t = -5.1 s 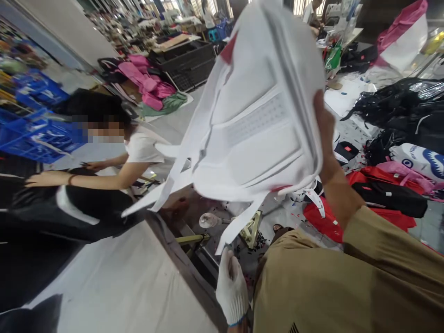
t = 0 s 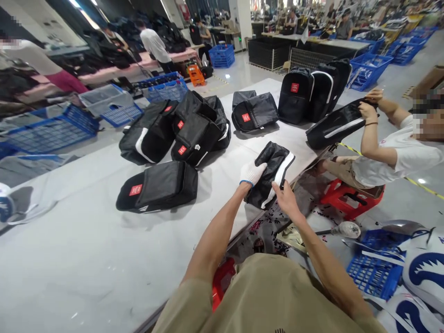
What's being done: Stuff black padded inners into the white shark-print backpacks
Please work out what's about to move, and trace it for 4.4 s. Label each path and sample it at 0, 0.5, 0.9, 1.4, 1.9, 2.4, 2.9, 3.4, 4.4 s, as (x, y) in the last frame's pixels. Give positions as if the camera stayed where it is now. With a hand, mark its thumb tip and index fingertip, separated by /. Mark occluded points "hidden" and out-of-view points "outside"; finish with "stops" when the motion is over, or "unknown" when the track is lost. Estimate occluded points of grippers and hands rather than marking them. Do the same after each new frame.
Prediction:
white shark-print backpack with black lining: (271, 175) (264, 171) (262, 171) (262, 172) (263, 172) (263, 174) (263, 185) (268, 185) (303, 254)
left hand: (265, 163)/(263, 164) (260, 158)/(259, 159) (258, 158)/(257, 157) (259, 159)/(258, 157) (258, 159)/(257, 159) (260, 164)/(260, 163) (241, 171)/(241, 170) (252, 171)/(251, 172) (315, 207)/(309, 209)
right hand: (272, 182)/(276, 185) (268, 182)/(272, 189) (269, 183)/(275, 193) (269, 190)/(276, 193) (269, 189)/(273, 191) (279, 175)/(283, 169) (293, 192)/(290, 203) (297, 192)/(293, 203) (319, 239)/(314, 227)

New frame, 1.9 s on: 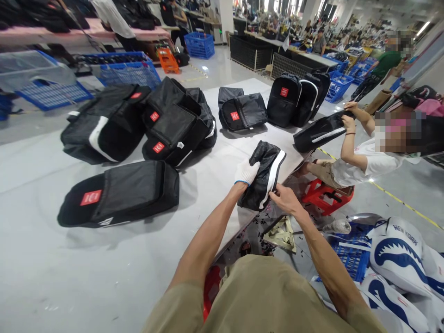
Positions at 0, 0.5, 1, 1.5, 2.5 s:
white shark-print backpack with black lining: (264, 175) (264, 177) (262, 188) (268, 188) (313, 254)
left hand: (259, 162)/(257, 162) (261, 167)/(260, 166) (242, 174)/(240, 173) (254, 174)/(252, 175) (320, 209)/(312, 211)
right hand: (270, 192)/(275, 194) (279, 179)/(282, 172) (289, 195)/(285, 205) (296, 194)/(291, 205) (327, 239)/(319, 227)

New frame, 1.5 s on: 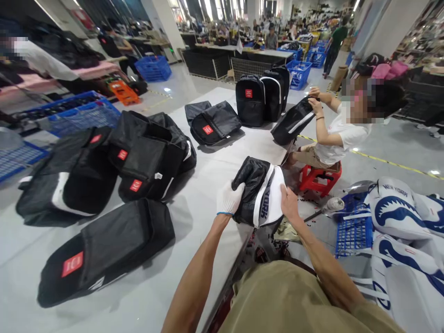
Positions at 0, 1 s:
white shark-print backpack with black lining: (258, 191) (315, 242)
left hand: (239, 183)/(237, 184) (309, 196)/(303, 200)
right hand: (286, 189)/(285, 200) (322, 223)/(313, 214)

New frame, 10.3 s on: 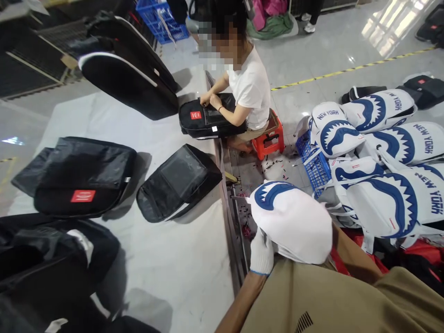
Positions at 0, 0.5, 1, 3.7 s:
white shark-print backpack with black lining: (291, 222) (290, 222) (286, 214) (377, 148)
left hand: (267, 232)/(264, 221) (273, 230)/(270, 218) (280, 235)/(270, 214) (287, 231)/(280, 226)

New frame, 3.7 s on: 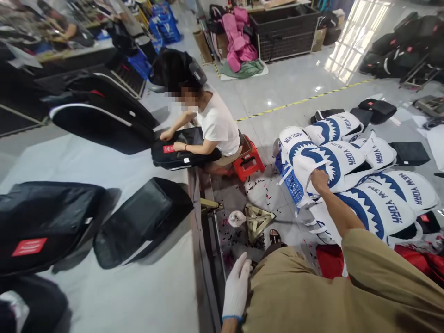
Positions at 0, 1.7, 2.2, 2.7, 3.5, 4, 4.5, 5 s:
black inside-out backpack with white zipper: (142, 222) hidden hidden (123, 317) (156, 280) (151, 280) (154, 278) (161, 293)

